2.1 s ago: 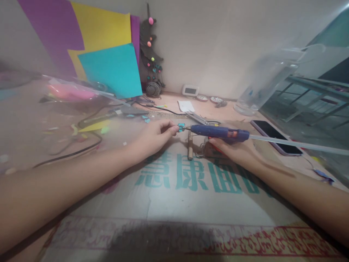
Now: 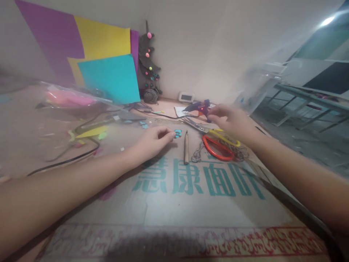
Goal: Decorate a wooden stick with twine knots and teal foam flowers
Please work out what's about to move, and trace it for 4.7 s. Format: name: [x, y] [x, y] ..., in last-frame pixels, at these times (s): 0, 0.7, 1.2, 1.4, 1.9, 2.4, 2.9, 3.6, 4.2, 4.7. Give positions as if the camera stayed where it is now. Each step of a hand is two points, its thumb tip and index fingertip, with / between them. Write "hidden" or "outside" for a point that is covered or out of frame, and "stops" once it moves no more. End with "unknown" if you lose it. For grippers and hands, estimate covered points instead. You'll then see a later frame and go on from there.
teal foam flower: [178, 133] [183, 143] [184, 141] [184, 142] [184, 141] [182, 138] [183, 140] [183, 143] [182, 142] [183, 145]
left hand: [177, 134]/[171, 144] [179, 141]/[177, 148] [179, 142]/[179, 140] [179, 143]/[180, 144] [181, 139]/[177, 145] [179, 137]/[174, 145] [181, 140]/[177, 147] [182, 141]/[178, 149] [180, 140]/[176, 148] [182, 143]/[179, 151]
right hand: [208, 116]/[208, 117] [183, 142]/[187, 148] [185, 141]/[187, 147] [184, 141]/[186, 147] [183, 139]/[188, 147] [184, 146]/[187, 147] [186, 144]/[186, 145] [184, 141]/[184, 146] [188, 146]/[184, 146] [186, 145]/[190, 145]

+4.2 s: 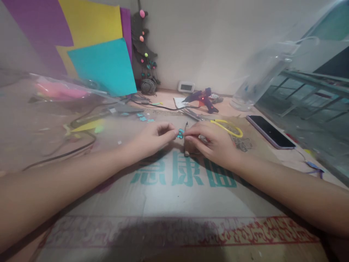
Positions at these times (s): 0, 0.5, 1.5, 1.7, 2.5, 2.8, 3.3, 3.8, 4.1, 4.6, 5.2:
left hand: [179, 132]/[175, 140] [181, 135]/[178, 143] [180, 134]/[176, 143] [181, 135]/[177, 144] [181, 138]/[177, 145] [180, 135]/[176, 143] [180, 135]/[179, 132] [181, 137]/[181, 135] [180, 138]/[182, 133] [180, 134]/[179, 140] [181, 137]/[177, 144]
right hand: [187, 137]/[183, 137] [185, 136]/[190, 136] [183, 134]/[185, 143] [180, 140]/[182, 141] [180, 142]/[184, 142] [181, 135]/[184, 142] [183, 133]/[185, 140] [183, 135]/[185, 140] [183, 135]/[184, 142] stops

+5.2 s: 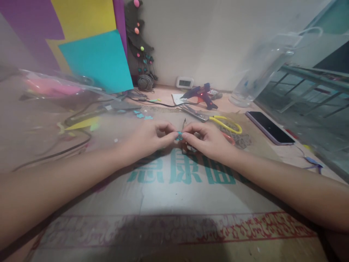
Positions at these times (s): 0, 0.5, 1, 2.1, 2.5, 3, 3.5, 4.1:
left hand: [179, 135]/[175, 141] [177, 133]/[174, 140] [178, 134]/[177, 140] [179, 138]/[174, 143] [178, 133]/[174, 141] [178, 132]/[179, 119] [178, 136]/[181, 131] [179, 137]/[179, 133]

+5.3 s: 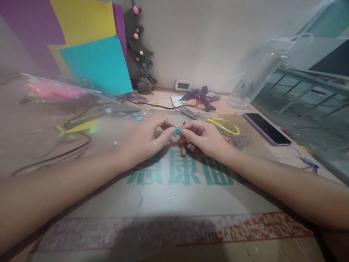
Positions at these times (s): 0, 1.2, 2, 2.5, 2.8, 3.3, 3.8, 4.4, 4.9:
left hand: [174, 129]/[173, 133] [176, 133]/[173, 141] [176, 132]/[172, 140] [175, 134]/[171, 141] [176, 136]/[172, 141] [175, 135]/[171, 141] [175, 135]/[171, 142] [175, 133]/[173, 140] [175, 129]/[172, 135]
right hand: [178, 131]/[181, 136] [181, 136]/[179, 132] [181, 135]/[181, 126] [177, 138]/[179, 136] [178, 139]/[181, 138] [177, 137]/[180, 137] [178, 136]/[180, 137] [178, 132]/[181, 137] [178, 130]/[181, 136]

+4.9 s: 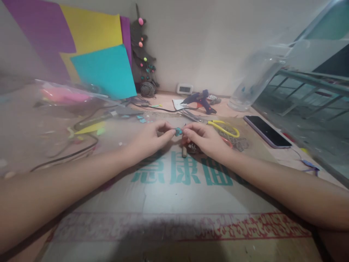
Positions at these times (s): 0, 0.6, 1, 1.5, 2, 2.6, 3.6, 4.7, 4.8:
right hand: [180, 132]/[183, 138] [182, 132]/[184, 135] [182, 131]/[184, 135] [183, 130]/[184, 135] [182, 132]/[184, 136] [188, 123]/[187, 126] [202, 120]/[207, 123] [219, 136]/[212, 132] [217, 134]/[209, 129]

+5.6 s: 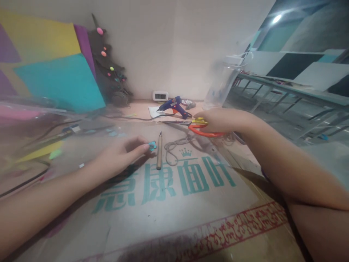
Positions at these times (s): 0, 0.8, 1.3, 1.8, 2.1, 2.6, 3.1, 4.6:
teal foam flower: [153, 146] [153, 146] [153, 147] [153, 147] [153, 146] [153, 146] [151, 143] [62, 47]
scissors with red and yellow handles: [195, 124] [211, 105] [206, 114] [170, 126] stops
bundle of twine: [203, 142] [203, 142] [203, 142] [203, 142] [205, 143] [206, 142] [182, 151] [199, 135]
left hand: [152, 145]/[149, 150] [151, 145]/[148, 151] [152, 145]/[148, 152] [152, 146]/[149, 152] [152, 146]/[149, 153] [152, 146]/[149, 153] [151, 143]/[148, 150] [52, 55]/[60, 59]
right hand: [198, 130]/[196, 125] [206, 122]/[198, 113] [200, 121]/[191, 110] [182, 116]/[178, 116] [198, 126]/[196, 126] [213, 85]/[209, 79] [171, 133]/[166, 138] [215, 119]/[202, 112]

